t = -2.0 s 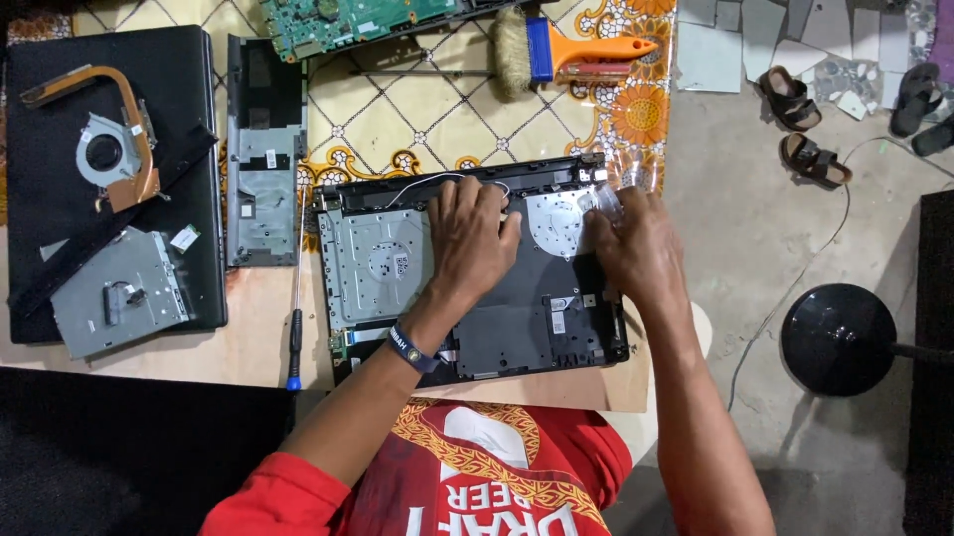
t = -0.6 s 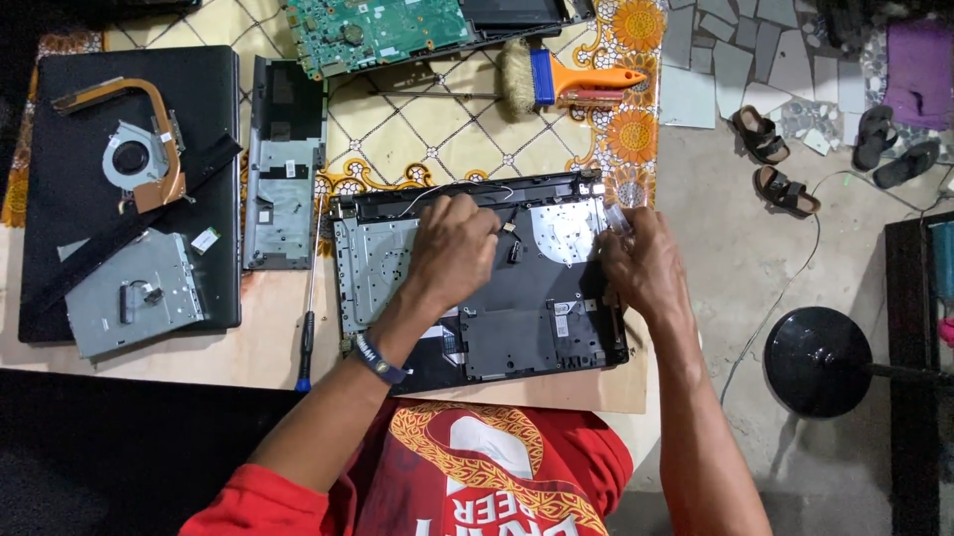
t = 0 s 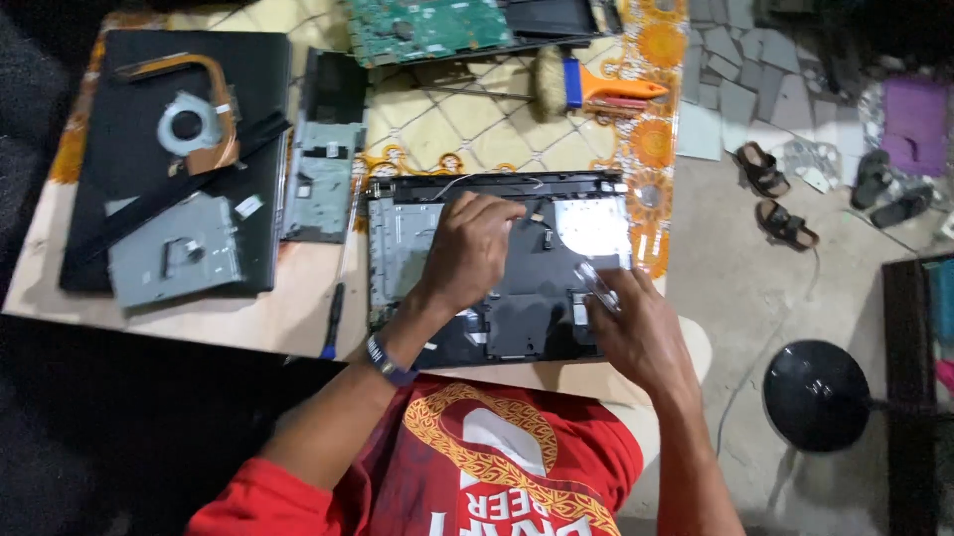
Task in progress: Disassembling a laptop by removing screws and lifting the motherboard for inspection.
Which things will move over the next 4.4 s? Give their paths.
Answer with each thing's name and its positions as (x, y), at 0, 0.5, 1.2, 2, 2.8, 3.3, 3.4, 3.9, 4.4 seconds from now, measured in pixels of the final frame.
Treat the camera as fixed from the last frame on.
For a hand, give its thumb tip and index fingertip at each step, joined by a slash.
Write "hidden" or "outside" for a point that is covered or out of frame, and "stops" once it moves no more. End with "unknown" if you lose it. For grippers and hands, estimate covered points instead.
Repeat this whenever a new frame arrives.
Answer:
green motherboard: (428, 25) (428, 25) (428, 25) (428, 25) outside (488, 63) (520, 178) (527, 320) (528, 315)
clear-handled screwdriver: (596, 286) (425, 368) (435, 142) (444, 154) stops
left hand: (508, 220)/(532, 212) (401, 366)/(408, 355) (324, 356)/(321, 340) (368, 126)/(368, 114) (385, 6)/(386, 6) (393, 148)/(395, 135) (410, 255)/(412, 245) (424, 369)/(422, 356) (419, 358)/(417, 349)
right hand: (593, 304)/(595, 284) (472, 390)/(457, 352) (501, 147)/(494, 139) (515, 197)/(504, 183) (566, 365)/(560, 349) (631, 346)/(615, 322) (648, 344)/(617, 315) (594, 366)/(598, 350) (596, 363)/(600, 349)

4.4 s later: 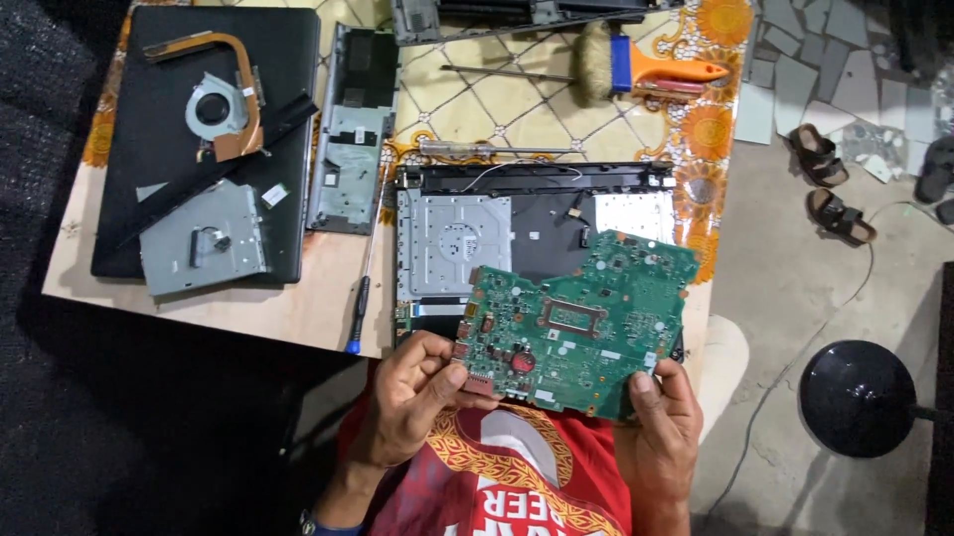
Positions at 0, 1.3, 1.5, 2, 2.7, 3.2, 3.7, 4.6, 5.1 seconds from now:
green motherboard: (574, 331) (858, 362) (826, 363) (813, 355) (823, 363) (815, 364) (809, 366) (796, 369) (800, 375)
black plastic cover plate: hidden (517, 251) (515, 239) (549, 287) (545, 289) (555, 287) (557, 296) (565, 299) (576, 307)
left hand: (459, 372)/(455, 362) (492, 277)/(475, 246) (497, 270)/(481, 229) (534, 310)/(544, 300) (533, 312)/(544, 294) (529, 307)/(541, 289) (532, 333)/(550, 299) (531, 311)/(567, 286) (557, 339)/(575, 332)
right hand: (645, 384)/(649, 368) (906, 439)/(917, 414) (860, 435)/(866, 413) (856, 430)/(857, 405) (871, 443)/(873, 415) (861, 440)/(865, 414) (852, 441)/(853, 418) (841, 442)/(840, 420) (840, 450)/(845, 427)

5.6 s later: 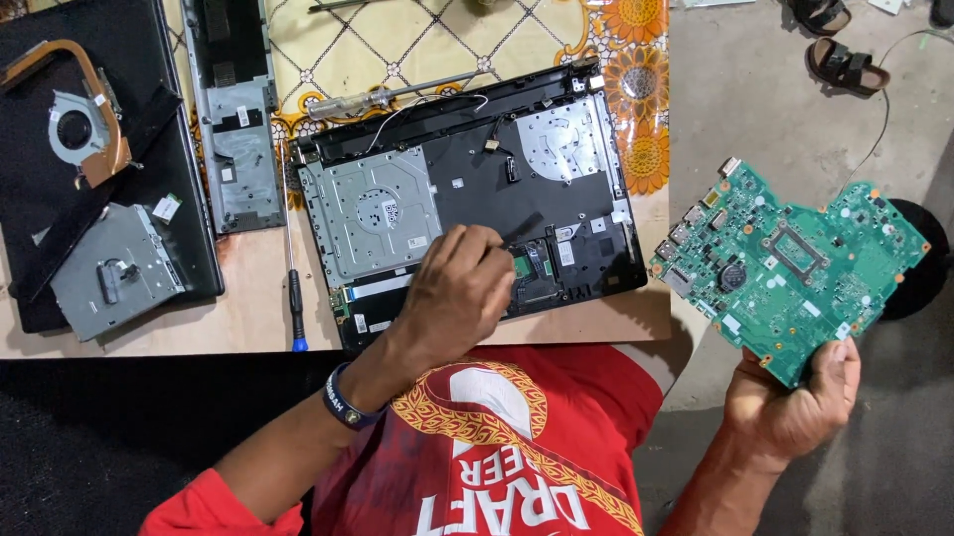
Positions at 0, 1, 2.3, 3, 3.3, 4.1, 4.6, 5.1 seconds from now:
green motherboard: (787, 268) (783, 266) (754, 244) (747, 234) (752, 237) (735, 242) (594, 210) (524, 229)
black plastic cover plate: (519, 232) (524, 245) (523, 275) (528, 274) (531, 268) (517, 256) stops
left hand: (501, 266)/(504, 262) (484, 275)/(498, 247) (492, 322)/(503, 291) (493, 319)/(505, 289) (510, 326)/(526, 283) (517, 305)/(526, 269) (460, 242)/(484, 204) (434, 270)/(432, 243)
right hand: (839, 346)/(839, 320) (835, 342)/(833, 321) (813, 317)/(807, 305) (808, 306)/(802, 299) (814, 309)/(809, 297) (800, 312)/(792, 305) (684, 258)/(679, 239) (622, 255)/(608, 235)

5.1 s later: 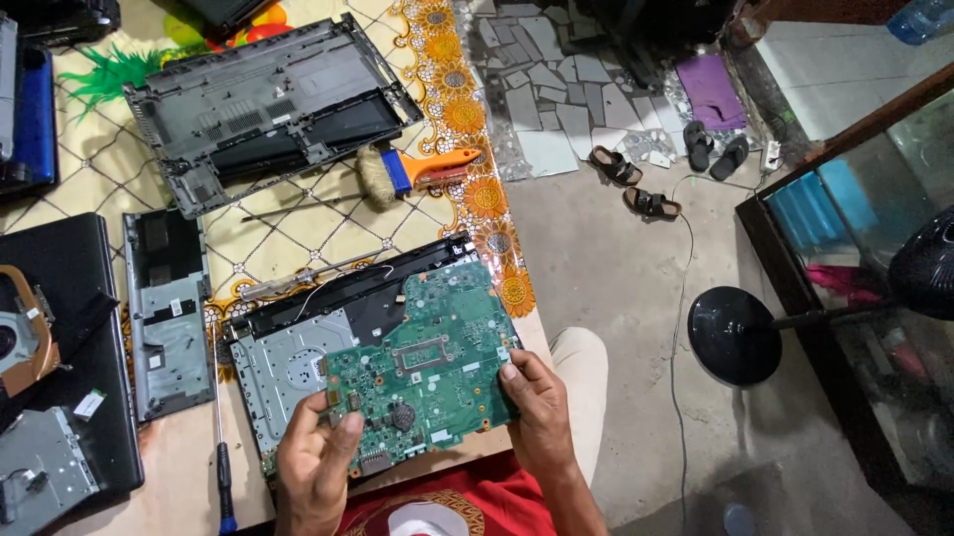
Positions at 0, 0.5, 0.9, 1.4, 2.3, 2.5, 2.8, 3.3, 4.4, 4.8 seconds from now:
green motherboard: (425, 369) (337, 379) (287, 410) (275, 420) (227, 516) (201, 524) (178, 500) (121, 439) (250, 146) (261, 146)
orange-handled paintbrush: (405, 170) (405, 170) (405, 170) (405, 170) (405, 170) (405, 170) (388, 165) (385, 168) (415, 179) (415, 179)
left hand: (352, 423)/(348, 400) (262, 456)/(255, 421) (241, 481)/(242, 422) (219, 496)/(165, 432) outside outside outside (86, 525)/(99, 504) (208, 161)/(178, 146) (217, 173)/(203, 164)
right hand: (506, 372)/(493, 359) (437, 388)/(419, 371) (410, 398)/(392, 386) (467, 376)/(449, 368) (456, 201)/(456, 200) (437, 166)/(428, 140) (424, 165)/(422, 149) (416, 179)/(429, 161) (447, 170)/(430, 159) (478, 175)/(468, 162)

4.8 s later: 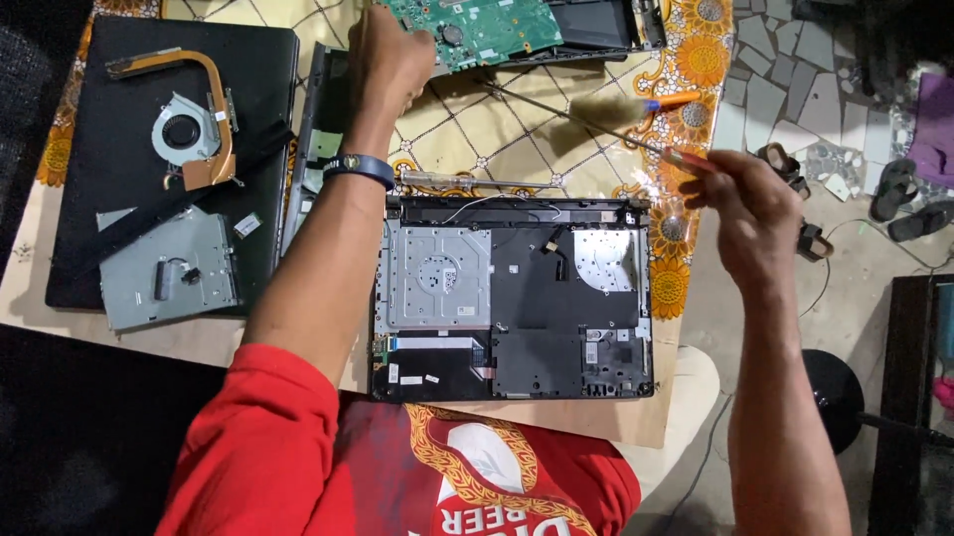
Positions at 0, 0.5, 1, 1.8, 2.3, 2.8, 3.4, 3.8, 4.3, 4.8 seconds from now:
green motherboard: (477, 30) (475, 29) (466, 50) (466, 50) (466, 50) hidden hidden hidden hidden hidden
black plastic cover plate: (537, 363) (537, 363) (536, 362) (511, 310) (542, 288) (537, 296) stops
long red-handled screwdriver: (683, 159) (832, 284) (927, 494) outside outside (869, 516) (818, 498) (813, 485) (763, 488) (763, 480)
left hand: (411, 38)/(400, 20) (423, 56)/(399, 32) (482, 389)/(506, 348) (484, 333)/(492, 331) (497, 262)/(493, 257) (518, 368)/(529, 368) (539, 401)/(545, 378) (533, 400)/(541, 378) (534, 393)/(539, 374) (548, 380)/(567, 367)
right hand: (710, 178)/(705, 157) (896, 284)/(904, 271) (950, 453)/(937, 488) outside outside outside/(894, 484) (837, 500)/(831, 452) outside/(876, 457) (772, 535)/(873, 499) outside/(781, 516)

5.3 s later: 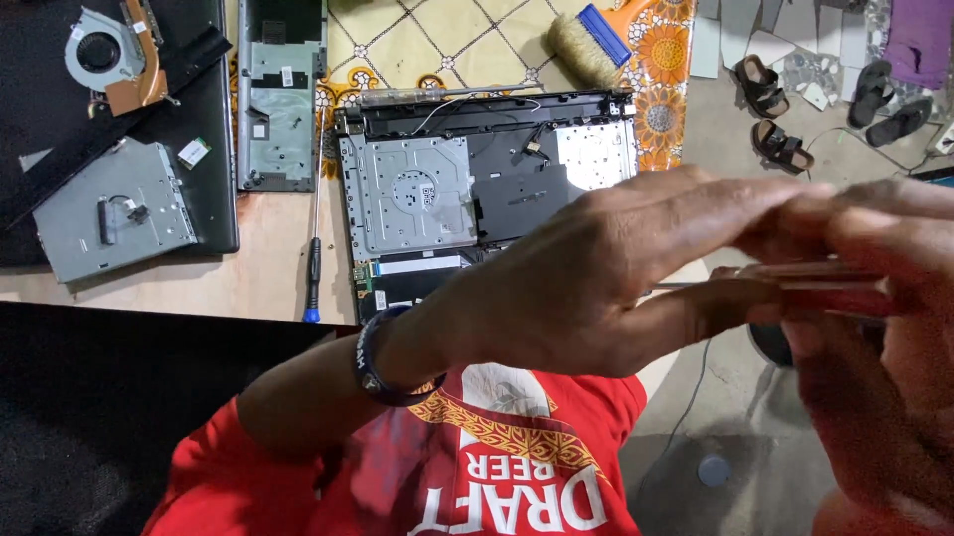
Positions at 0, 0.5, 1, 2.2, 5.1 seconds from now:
long red-handled screwdriver: (775, 286) (791, 266) (787, 270) (805, 283) hidden
left hand: (754, 316)/(810, 193) (793, 354)/(829, 230) (804, 312)/(792, 255) (704, 290)/(719, 252) outside
right hand: (793, 321)/(852, 218) (844, 274)/(892, 207) (814, 286)/(879, 201) (814, 287)/outside unknown

